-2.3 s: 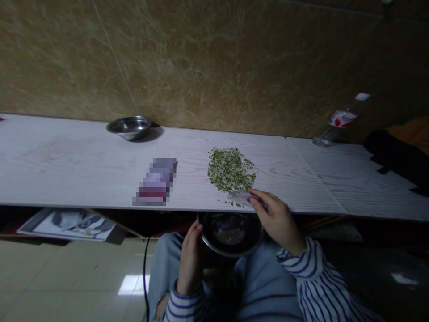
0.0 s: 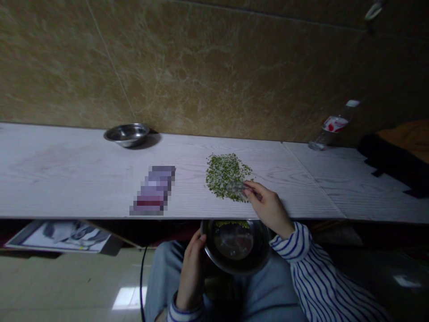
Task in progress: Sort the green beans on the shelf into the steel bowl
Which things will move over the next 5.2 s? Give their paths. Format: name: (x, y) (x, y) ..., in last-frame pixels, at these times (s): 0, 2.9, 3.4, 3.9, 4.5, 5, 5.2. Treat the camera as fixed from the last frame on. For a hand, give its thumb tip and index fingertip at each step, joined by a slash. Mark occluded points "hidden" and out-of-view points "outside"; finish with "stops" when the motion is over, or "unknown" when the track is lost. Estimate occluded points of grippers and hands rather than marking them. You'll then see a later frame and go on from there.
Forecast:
clear plastic protractor: (238, 189) (256, 206) (247, 211) (254, 206) (253, 203) (251, 207) (250, 204)
right hand: (247, 191)/(241, 184) (268, 208)/(262, 201) (259, 213)/(252, 206) (267, 207)/(260, 200) (265, 205)/(258, 198) (263, 208)/(257, 201) (261, 206)/(254, 199)

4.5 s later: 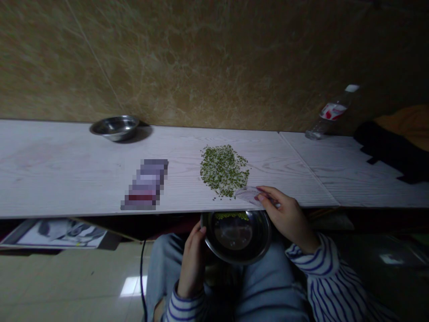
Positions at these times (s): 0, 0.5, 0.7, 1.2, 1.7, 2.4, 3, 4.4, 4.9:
large steel bowl: (236, 234) (236, 235) (235, 235) (233, 234) (232, 235) (232, 234) (230, 234) (231, 241) (227, 241)
clear plastic protractor: (249, 194) (246, 198) (245, 195) (249, 189) (242, 194) (237, 197) (231, 192) (256, 195) (262, 187)
left hand: (204, 225)/(208, 217) (202, 226)/(207, 217) (201, 225)/(206, 217) (201, 225)/(206, 217) (199, 226)/(203, 218) (200, 225)/(205, 216) (197, 225)/(203, 216) (200, 241)/(202, 228) (200, 243)/(201, 229)
right hand: (260, 195)/(254, 189) (258, 199)/(252, 192) (256, 197)/(250, 191) (256, 191)/(251, 184) (253, 194)/(246, 188) (248, 197)/(241, 190) (241, 193)/(234, 186) (268, 198)/(262, 190) (273, 191)/(268, 184)

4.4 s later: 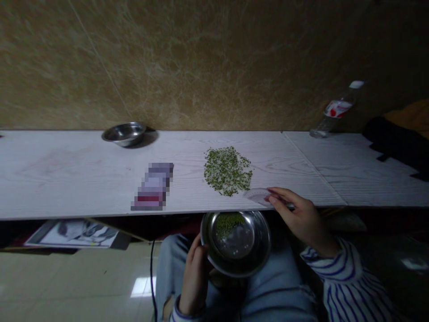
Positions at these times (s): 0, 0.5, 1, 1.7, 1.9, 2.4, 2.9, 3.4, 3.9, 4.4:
clear plastic protractor: (259, 196) (265, 188) (244, 185) (232, 188) (234, 182) (238, 167) (233, 167) (231, 174) (235, 180) (231, 187)
right hand: (270, 198)/(265, 191) (275, 192)/(270, 184) (253, 186)/(247, 180) (241, 187)/(234, 182) (241, 181)/(234, 176) (246, 168)/(241, 163) (241, 168)/(236, 163) (239, 173)/(232, 170) (242, 177)/(235, 175) (241, 185)/(232, 182)

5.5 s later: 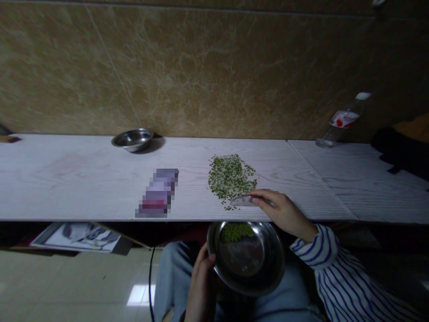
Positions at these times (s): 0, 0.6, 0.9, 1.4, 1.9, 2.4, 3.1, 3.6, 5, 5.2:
large steel bowl: (245, 256) (246, 256) (246, 256) (246, 256) (246, 256) (245, 256) (243, 254) (237, 253) (234, 252) (231, 252)
clear plastic protractor: (244, 200) (254, 194) (251, 197) (249, 197) (250, 199) (250, 199) (244, 201) (236, 205) (232, 198) (228, 198)
left hand: (212, 252)/(213, 234) (213, 252)/(215, 235) (213, 251)/(215, 234) (213, 250)/(215, 234) (213, 251)/(215, 234) (213, 252)/(215, 234) (211, 250)/(213, 233) (206, 250)/(207, 234) (202, 251)/(203, 233) (201, 250)/(203, 234)
right hand: (253, 199)/(245, 195) (264, 195)/(256, 191) (262, 197)/(255, 193) (258, 197)/(251, 194) (260, 199)/(253, 196) (260, 199)/(253, 195) (254, 202)/(247, 198) (248, 202)/(241, 199) (242, 197)/(235, 193) (238, 197)/(231, 194)

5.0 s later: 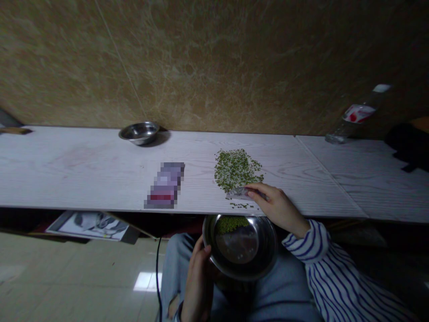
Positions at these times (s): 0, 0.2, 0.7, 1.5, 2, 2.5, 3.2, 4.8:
large steel bowl: (239, 245) (237, 245) (240, 245) (248, 250) (247, 254) (250, 252) (252, 247) (260, 248)
clear plastic protractor: (239, 192) (234, 193) (239, 210) (243, 213) (266, 208) (277, 188) (274, 164) (270, 174)
left hand: (208, 242)/(209, 226) (207, 242)/(208, 226) (209, 241)/(211, 226) (219, 247)/(218, 229) (214, 255)/(216, 237) (220, 255)/(220, 239) (223, 244)/(222, 232) (232, 245)/(229, 232)
right hand: (249, 192)/(241, 188) (245, 192)/(237, 188) (248, 203)/(241, 205) (256, 213)/(246, 208) (280, 211)/(272, 205) (288, 193)/(282, 186) (281, 166)/(278, 160) (278, 176)/(276, 172)

